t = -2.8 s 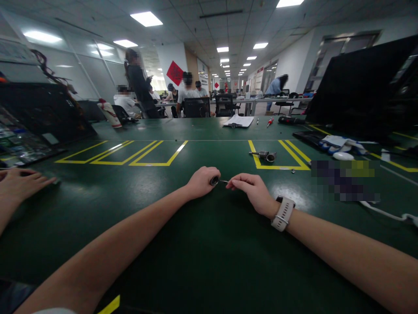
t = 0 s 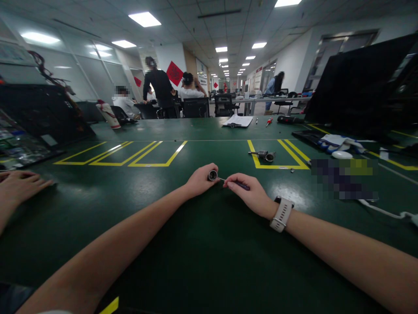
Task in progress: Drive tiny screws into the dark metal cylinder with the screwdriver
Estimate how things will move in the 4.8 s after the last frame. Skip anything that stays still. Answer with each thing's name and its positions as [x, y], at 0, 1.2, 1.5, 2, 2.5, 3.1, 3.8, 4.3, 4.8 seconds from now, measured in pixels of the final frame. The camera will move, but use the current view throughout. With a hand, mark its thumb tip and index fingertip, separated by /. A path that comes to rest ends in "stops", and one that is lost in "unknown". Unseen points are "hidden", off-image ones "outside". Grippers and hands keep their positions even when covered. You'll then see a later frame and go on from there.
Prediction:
right hand: [229, 184]/[224, 186] [231, 179]/[227, 183] [231, 179]/[228, 182] [233, 177]/[229, 181] [230, 180]/[227, 184] [230, 180]/[227, 184] [234, 178]/[232, 182] [236, 176]/[236, 181] [230, 178]/[226, 176]

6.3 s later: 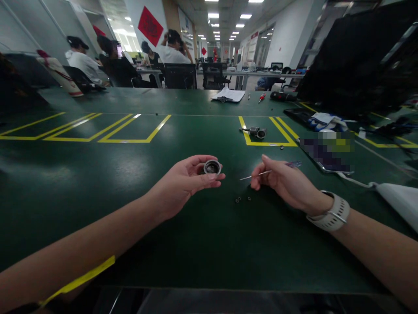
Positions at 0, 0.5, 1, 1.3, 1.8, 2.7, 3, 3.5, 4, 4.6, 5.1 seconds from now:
dark metal cylinder: [212, 168] [217, 176] [220, 179] [224, 188] [227, 193] [226, 196] [224, 197] [225, 198] [222, 193] [224, 190] [224, 188]
screwdriver with translucent purple handle: [271, 171] [277, 177] [282, 209] [276, 236] [268, 239] [268, 241] [271, 236] [268, 238] [289, 206] [272, 186] [281, 218]
tiny screw: [249, 199] [249, 199] [243, 184] [230, 196] hidden hidden hidden hidden hidden hidden hidden
tiny screw: [239, 198] [239, 198] [239, 198] [239, 198] [239, 198] [239, 198] [239, 198] [239, 198] [239, 198] [239, 198] [239, 187]
left hand: [217, 177]/[217, 161] [220, 183]/[222, 167] [223, 188]/[226, 170] [229, 199]/[232, 178] [231, 202]/[236, 184] [229, 200]/[235, 188] [229, 199]/[234, 189] [230, 201]/[235, 191] [227, 197]/[232, 185] [229, 197]/[227, 180] [229, 194]/[227, 180]
right hand: [262, 158]/[258, 177] [252, 173]/[261, 190] [252, 197]/[256, 206] [246, 224]/[243, 227] [238, 224]/[238, 226] [236, 224]/[237, 228] [237, 223]/[237, 226] [236, 222]/[236, 227] [251, 192]/[254, 213] [247, 178]/[251, 198] [251, 197]/[252, 210]

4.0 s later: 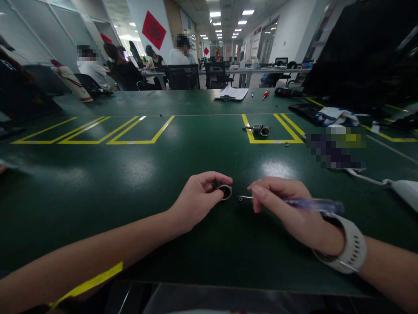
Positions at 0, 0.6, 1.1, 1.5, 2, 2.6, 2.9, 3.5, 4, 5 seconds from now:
dark metal cylinder: [224, 191] [225, 187] [225, 185] [231, 190] [228, 196] stops
screwdriver with translucent purple handle: [291, 203] [275, 184] [283, 215] [275, 229] [272, 237] [271, 244] [270, 246] [268, 246] [268, 246] [265, 251]
tiny screw: [242, 196] [242, 196] [240, 184] hidden hidden hidden hidden hidden hidden hidden
right hand: [252, 190]/[256, 211] [249, 176]/[253, 196] [252, 195]/[253, 208] [242, 210]/[245, 218] [238, 216]/[244, 223] [237, 218]/[244, 226] [236, 219]/[245, 226] [234, 219]/[244, 227] [235, 217]/[244, 226] [234, 220]/[245, 230]

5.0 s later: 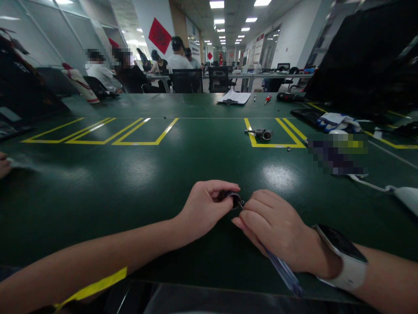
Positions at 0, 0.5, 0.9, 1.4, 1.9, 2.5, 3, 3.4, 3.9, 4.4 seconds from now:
dark metal cylinder: [233, 200] [228, 184] [230, 178] [231, 183] [238, 195] [234, 196] [234, 198] [221, 175] [203, 157] [198, 155]
screwdriver with translucent purple handle: [268, 253] [277, 189] [276, 193] [289, 230] [279, 234] [277, 237] [275, 239] [273, 221] [254, 170] [226, 158]
tiny screw: [243, 202] [243, 202] [243, 202] [243, 187] hidden hidden hidden hidden hidden hidden
left hand: [235, 200]/[243, 190] [233, 193]/[232, 173] [232, 183]/[227, 170] [235, 187]/[231, 175] [240, 198]/[242, 183] [235, 196]/[241, 186] [236, 197]/[241, 188] [225, 187]/[229, 164] [210, 164]/[205, 155] [210, 158]/[202, 160]
right hand: [238, 222]/[248, 233] [254, 183]/[258, 203] [247, 186]/[254, 205] [256, 205]/[255, 217] [246, 212]/[248, 220] [243, 217]/[247, 224] [241, 217]/[245, 224] [243, 208]/[244, 212] [243, 162]/[231, 173] [214, 155]/[214, 159]

